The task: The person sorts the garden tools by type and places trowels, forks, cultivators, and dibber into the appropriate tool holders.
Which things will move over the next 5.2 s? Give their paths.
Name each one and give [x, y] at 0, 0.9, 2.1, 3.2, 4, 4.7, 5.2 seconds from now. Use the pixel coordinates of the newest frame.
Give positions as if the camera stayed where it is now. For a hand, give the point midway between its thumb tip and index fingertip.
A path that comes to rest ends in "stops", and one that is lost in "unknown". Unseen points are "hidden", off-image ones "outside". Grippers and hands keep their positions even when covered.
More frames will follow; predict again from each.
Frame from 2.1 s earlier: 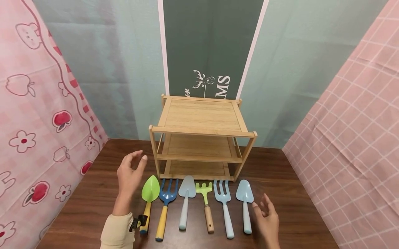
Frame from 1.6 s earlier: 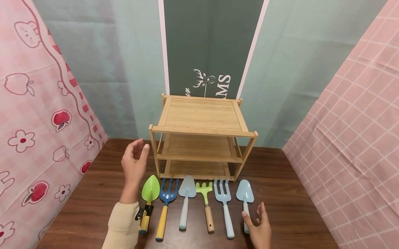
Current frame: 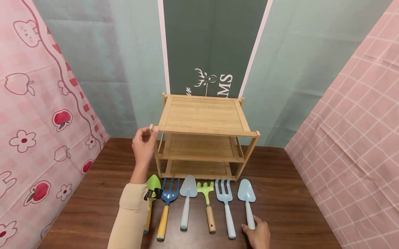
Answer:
light blue trowel: [248, 203] [251, 200] [267, 178] [273, 158] [264, 143] [253, 129] [244, 121]
right hand: [254, 225] [265, 214] [280, 197] [288, 178] [281, 161] [269, 143] [260, 131]

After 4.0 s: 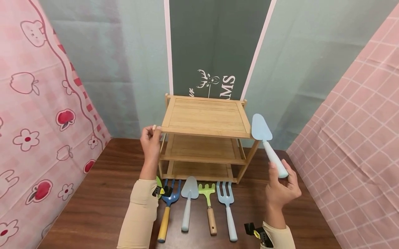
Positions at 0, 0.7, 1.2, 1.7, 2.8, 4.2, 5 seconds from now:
light blue trowel: [267, 145] [256, 131] [247, 122] [243, 117] [238, 116] stops
right hand: [284, 163] [272, 146] [263, 133] [258, 125] [249, 126] [249, 143] [242, 165]

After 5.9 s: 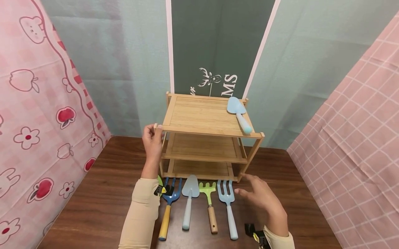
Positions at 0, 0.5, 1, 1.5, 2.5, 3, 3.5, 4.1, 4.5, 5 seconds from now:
light blue garden fork: [229, 207] [229, 207] [229, 207] [229, 207] [229, 207] [230, 207] [233, 205] [239, 204] [240, 202] [243, 198]
right hand: [243, 184] [244, 193] [246, 199] [248, 202] [239, 216] [235, 222] [240, 222] [252, 216] [253, 216] [258, 215]

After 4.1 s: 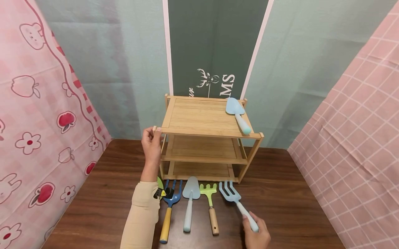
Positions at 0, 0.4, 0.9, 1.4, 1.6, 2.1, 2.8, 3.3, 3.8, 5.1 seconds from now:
light blue garden fork: [239, 205] [240, 203] [243, 199] [246, 189] [247, 184] [242, 173] [241, 161] [239, 152] [238, 148] [234, 142]
right hand: [253, 217] [254, 217] [258, 216] [261, 206] [261, 201] [259, 190] [256, 175] [251, 163] [249, 157] [244, 149]

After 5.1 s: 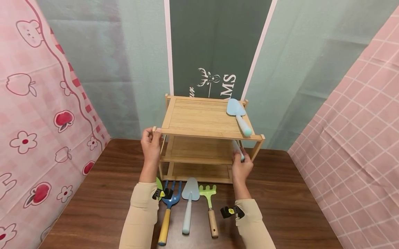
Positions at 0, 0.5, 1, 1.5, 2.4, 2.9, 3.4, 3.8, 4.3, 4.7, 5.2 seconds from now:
right hand: [245, 150] [238, 152] [236, 157] [235, 157] [227, 185] [223, 194] [222, 209] [220, 214] [216, 216] [215, 223] [224, 218]

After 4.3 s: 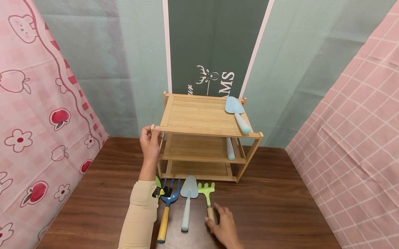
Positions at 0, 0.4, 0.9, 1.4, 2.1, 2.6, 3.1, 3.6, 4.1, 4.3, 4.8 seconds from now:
green hand rake with wooden handle: [209, 206] [209, 206] [215, 203] [217, 198] [219, 196] [223, 193] [227, 181] [228, 167] [224, 156] [223, 152] [219, 145]
right hand: [214, 214] [214, 220] [223, 215] [231, 209] [232, 212] [238, 210] [243, 198] [245, 184] [239, 171] [237, 166] [230, 157]

